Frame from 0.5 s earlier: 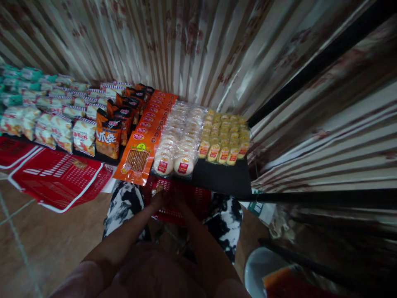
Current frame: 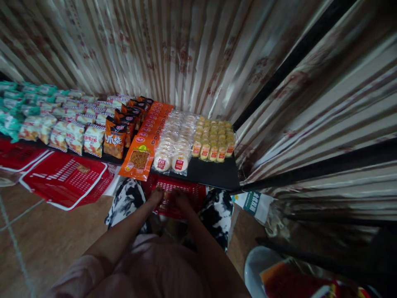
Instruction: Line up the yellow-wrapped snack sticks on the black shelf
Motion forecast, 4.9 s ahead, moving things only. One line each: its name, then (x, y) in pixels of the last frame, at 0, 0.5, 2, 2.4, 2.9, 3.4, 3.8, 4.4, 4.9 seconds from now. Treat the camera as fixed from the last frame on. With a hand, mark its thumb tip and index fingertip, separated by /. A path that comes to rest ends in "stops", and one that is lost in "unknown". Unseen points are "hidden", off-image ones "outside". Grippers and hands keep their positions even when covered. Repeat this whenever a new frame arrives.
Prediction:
yellow-wrapped snack stick: hidden (176, 195) (201, 191) (206, 190) (208, 191) (208, 189) (212, 190) (230, 166) (236, 155)
right hand: (173, 194)/(171, 192) (181, 194)/(181, 191) (206, 199)/(209, 185) (213, 191)/(213, 182) (216, 187)/(211, 188) (212, 195)/(214, 183) (210, 196)/(211, 183) (229, 170)/(234, 165) (235, 159)/(241, 153)

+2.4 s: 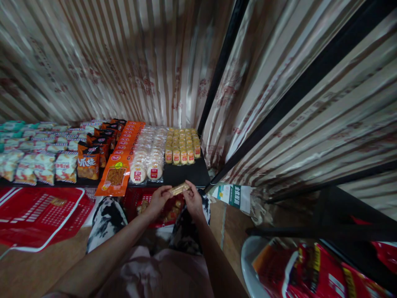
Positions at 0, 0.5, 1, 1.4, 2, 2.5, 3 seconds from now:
yellow-wrapped snack stick: (179, 190) (180, 190) (178, 188) (182, 188) (197, 164) (200, 154) (199, 154)
left hand: (171, 192)/(172, 188) (176, 193)/(177, 193) (176, 185)/(176, 189) (181, 182)/(178, 188) (184, 181)/(187, 178) stops
right hand: (184, 189)/(185, 181) (185, 185)/(184, 187) (182, 192)/(183, 181) (182, 194)/(182, 182) (196, 168)/(200, 163) (200, 158)/(204, 152) (198, 158)/(202, 153)

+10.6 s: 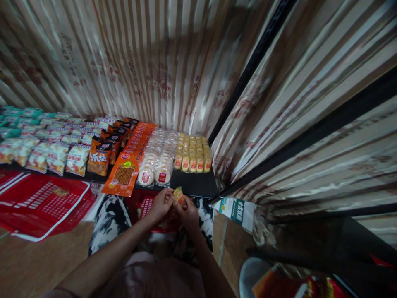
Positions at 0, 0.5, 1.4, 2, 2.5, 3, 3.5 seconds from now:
yellow-wrapped snack stick: (179, 197) (182, 186) (179, 178) (179, 169) (178, 167) stops
left hand: (171, 198)/(173, 192) (174, 195)/(178, 193) (178, 189)/(180, 184) (181, 183)/(181, 177) (182, 179)/(180, 173) (181, 179)/(181, 173) (180, 186)/(182, 180)
right hand: (177, 202)/(179, 195) (180, 191)/(183, 186) (182, 184)/(181, 181) (182, 178)/(181, 175) unknown

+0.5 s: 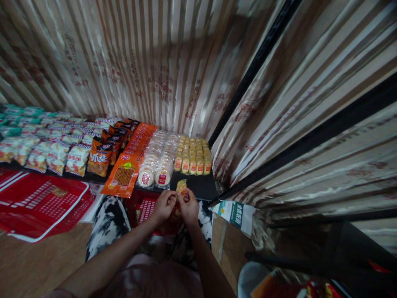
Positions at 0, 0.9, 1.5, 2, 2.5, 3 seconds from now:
yellow-wrapped snack stick: (182, 189) (179, 180) (179, 171) (178, 169) stops
left hand: (174, 198)/(178, 195) (178, 192)/(180, 186) (182, 185)/(181, 179) (182, 182)/(180, 175) (182, 181)/(181, 175) (180, 188)/(182, 183)
right hand: (180, 194)/(183, 188) (182, 186)/(182, 183) (182, 180)/(181, 177) unknown

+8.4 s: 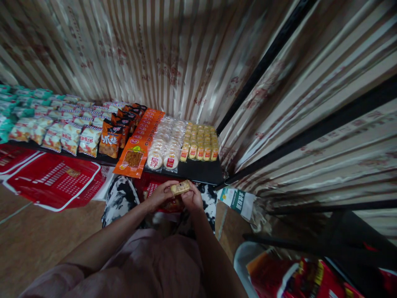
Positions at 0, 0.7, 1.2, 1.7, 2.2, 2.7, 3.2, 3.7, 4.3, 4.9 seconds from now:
yellow-wrapped snack stick: (181, 188) (182, 182) (182, 180) (183, 181) (181, 184) (185, 185) (196, 166) (196, 158) (195, 154) (194, 153)
left hand: (177, 194)/(179, 184) (181, 190)/(180, 181) (180, 182)/(180, 184) (179, 180)/(182, 184) (179, 178)/(181, 185) (185, 175)/(184, 185) (192, 170)/(192, 168) (195, 165)/(197, 163) stops
right hand: (189, 182)/(187, 183) (192, 182)/(192, 180) (190, 181)/(192, 177) (190, 180)/(191, 177) (189, 183)/(189, 173) (185, 189)/(184, 178) (194, 171)/(197, 166) (195, 165)/(198, 159) (194, 165)/(197, 155) (194, 166)/(193, 158)

